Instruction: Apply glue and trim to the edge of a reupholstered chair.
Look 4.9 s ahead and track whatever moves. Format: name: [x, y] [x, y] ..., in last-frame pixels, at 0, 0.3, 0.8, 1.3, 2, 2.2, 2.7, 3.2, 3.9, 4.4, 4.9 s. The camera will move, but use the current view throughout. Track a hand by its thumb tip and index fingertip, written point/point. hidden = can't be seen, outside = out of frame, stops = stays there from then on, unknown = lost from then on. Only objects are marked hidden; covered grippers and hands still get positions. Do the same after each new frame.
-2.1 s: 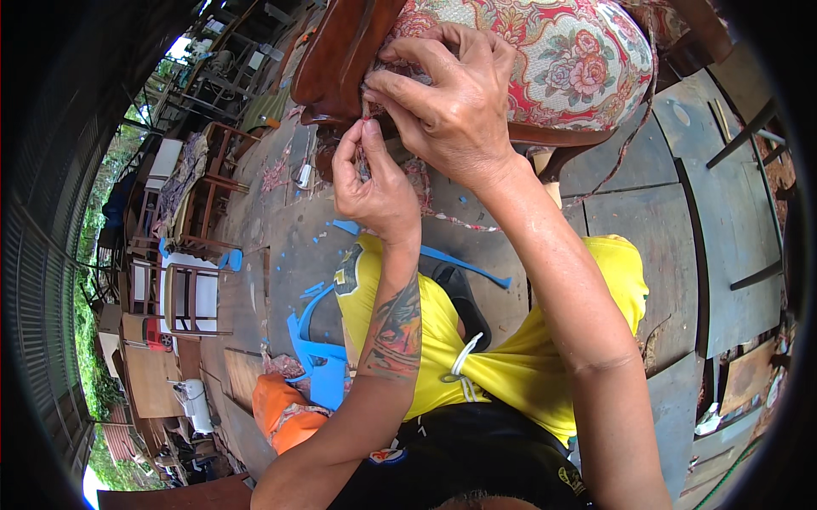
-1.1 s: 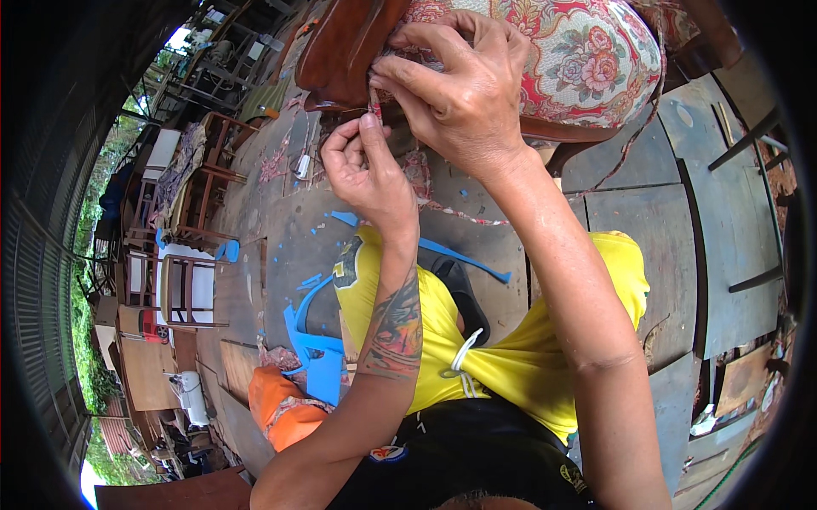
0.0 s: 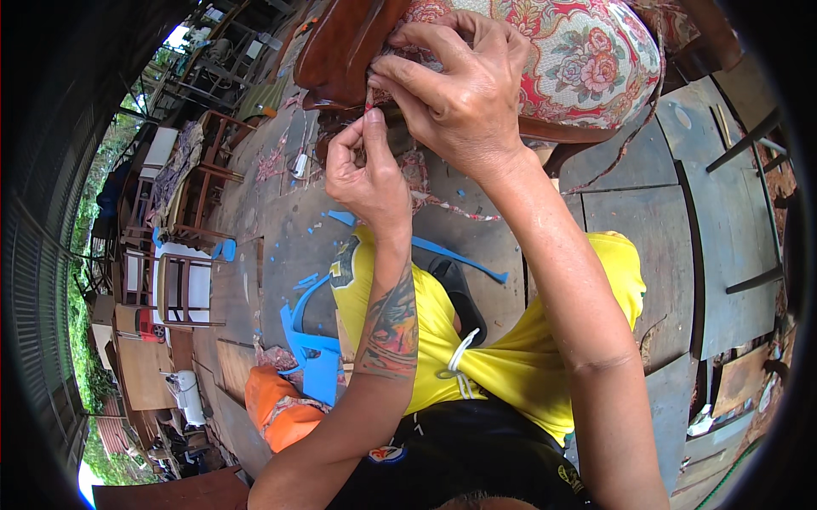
right hand: [397, 80]/[397, 63] [397, 90]/[382, 71] [393, 95]/[386, 78] [395, 92]/[386, 80] [386, 100]/[383, 82] [387, 103]/[381, 79] [391, 104]/[386, 79] [409, 86]/[401, 63] [401, 103]/[389, 74] [400, 100]/[388, 76] [399, 90]/[390, 73]

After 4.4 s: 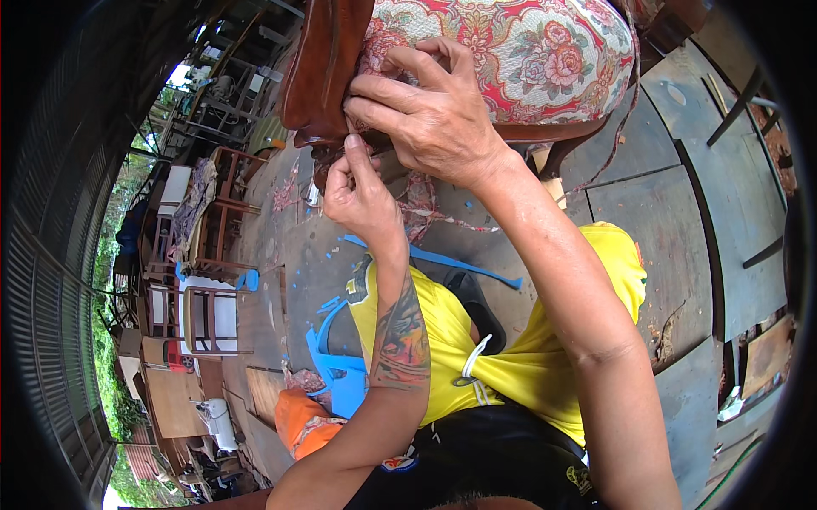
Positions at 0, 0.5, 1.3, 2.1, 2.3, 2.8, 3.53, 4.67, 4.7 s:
left hand: [351, 139]/[369, 149] [356, 138]/[369, 147] [358, 140]/[370, 149] [370, 142]/[377, 152] [370, 143]/[377, 153] [371, 145]/[379, 153] [364, 146]/[372, 152] [353, 148]/[368, 156] [352, 149]/[367, 156]
right hand: [380, 128]/[364, 107] [378, 119]/[366, 105] [372, 122]/[368, 110] [378, 127]/[380, 116] [381, 128]/[387, 119] [380, 130]/[367, 110] [375, 122]/[368, 104] [359, 120]/[384, 115] [359, 120]/[384, 115]

